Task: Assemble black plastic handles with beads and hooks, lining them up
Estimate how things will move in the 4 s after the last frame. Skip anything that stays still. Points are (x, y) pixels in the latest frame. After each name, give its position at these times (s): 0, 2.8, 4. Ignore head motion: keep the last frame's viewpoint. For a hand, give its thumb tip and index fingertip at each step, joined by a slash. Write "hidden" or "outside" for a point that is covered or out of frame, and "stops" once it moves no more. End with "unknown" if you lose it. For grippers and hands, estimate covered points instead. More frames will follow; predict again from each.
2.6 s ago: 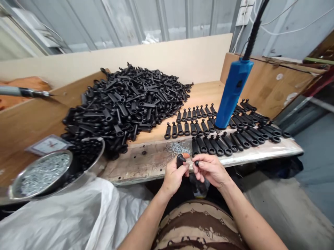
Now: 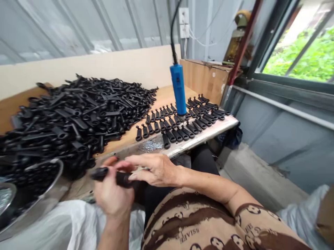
left hand: (120, 166)/(123, 158) (46, 166)/(44, 157) (123, 128)/(121, 125)
right hand: (133, 178)/(124, 167) (112, 159)/(112, 161) (161, 182)/(163, 186)

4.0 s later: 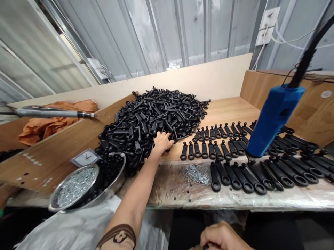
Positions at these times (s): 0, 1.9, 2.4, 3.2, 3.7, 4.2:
small black bead: hidden hidden hidden (230, 240) (234, 242) (238, 245)

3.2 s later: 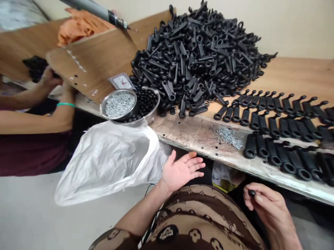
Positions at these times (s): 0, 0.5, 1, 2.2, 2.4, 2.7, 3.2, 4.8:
black plastic handle: hidden hidden (227, 85) (222, 174) (221, 174) (223, 177) (229, 173) (200, 135)
small black bead: (252, 193) (251, 195) (250, 196) (235, 177) (234, 176) (234, 179) (240, 174) (204, 124)
left hand: (176, 151)/(196, 155) (223, 105)/(228, 103) (232, 87)/(233, 87) (226, 179)/(228, 183) (225, 177)/(227, 181) (223, 175)/(225, 178) (238, 175)/(238, 179) (174, 121)/(175, 122)

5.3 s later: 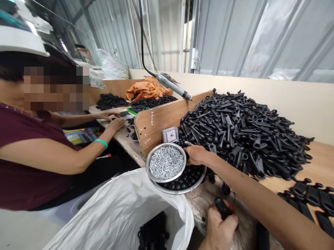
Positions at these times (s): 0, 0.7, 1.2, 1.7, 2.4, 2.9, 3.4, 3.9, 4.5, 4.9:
black plastic handle: (223, 209) (221, 204) (224, 203) (262, 248) outside outside outside (262, 239) (251, 228) (254, 227)
black plastic handle: hidden (245, 187) (245, 187) (245, 187) (245, 187) (245, 187) (245, 187) (245, 187) (244, 187) (259, 184)
small black bead: hidden hidden hidden hidden hidden hidden hidden outside (259, 216) (257, 216)
left hand: (233, 218)/(234, 215) (232, 209)/(229, 206) (237, 211)/(231, 206) outside/(262, 235) unknown
right hand: (188, 163)/(183, 154) (237, 174)/(230, 172) (264, 202)/(254, 200) outside unknown

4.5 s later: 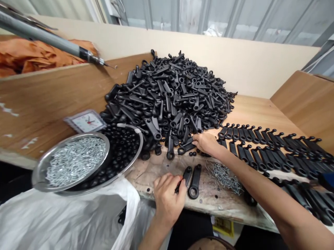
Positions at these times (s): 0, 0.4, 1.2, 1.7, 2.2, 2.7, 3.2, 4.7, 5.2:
black plastic handle: (185, 178) (189, 176) (197, 180) stops
black plastic handle: (187, 148) (193, 143) (182, 176) (179, 179) (215, 198) (239, 219) (211, 199) hidden (188, 177)
black plastic handle: hidden hidden hidden (190, 142) (190, 142) (190, 142) (190, 142) (170, 174) (166, 175)
small black bead: (190, 167) (191, 167) (196, 166) (199, 165) stops
small black bead: hidden hidden hidden hidden (236, 202) (274, 239) (218, 196) hidden (192, 162)
left hand: (182, 182)/(183, 181) (186, 180)/(188, 179) (187, 177)/(193, 184) (188, 182)/(188, 178) (224, 205)/(225, 193) (246, 233)/(242, 210) (211, 207)/(210, 189) (182, 172)/(178, 160) (177, 173)/(173, 163)
right hand: (195, 142)/(196, 142) (201, 134)/(202, 136) (192, 155)/(191, 157) (204, 157)/(203, 157) (241, 216)/(236, 205) outside (226, 208)/(220, 207) (195, 187)/(191, 186) (205, 153)/(203, 156)

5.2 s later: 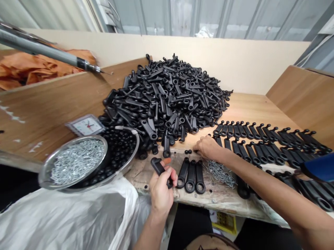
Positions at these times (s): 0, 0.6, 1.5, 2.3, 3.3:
black plastic handle: (161, 172) (204, 193) (246, 225) (217, 207) (175, 168)
small black bead: (195, 150) (226, 192) (280, 240) (221, 193) (180, 156)
left hand: (170, 169)/(167, 160) (219, 201)/(216, 193) (264, 242)/(264, 235) unknown
right hand: (200, 151)/(199, 153) (235, 206)/(224, 194) outside (237, 211)/(224, 202) (192, 152)/(191, 153)

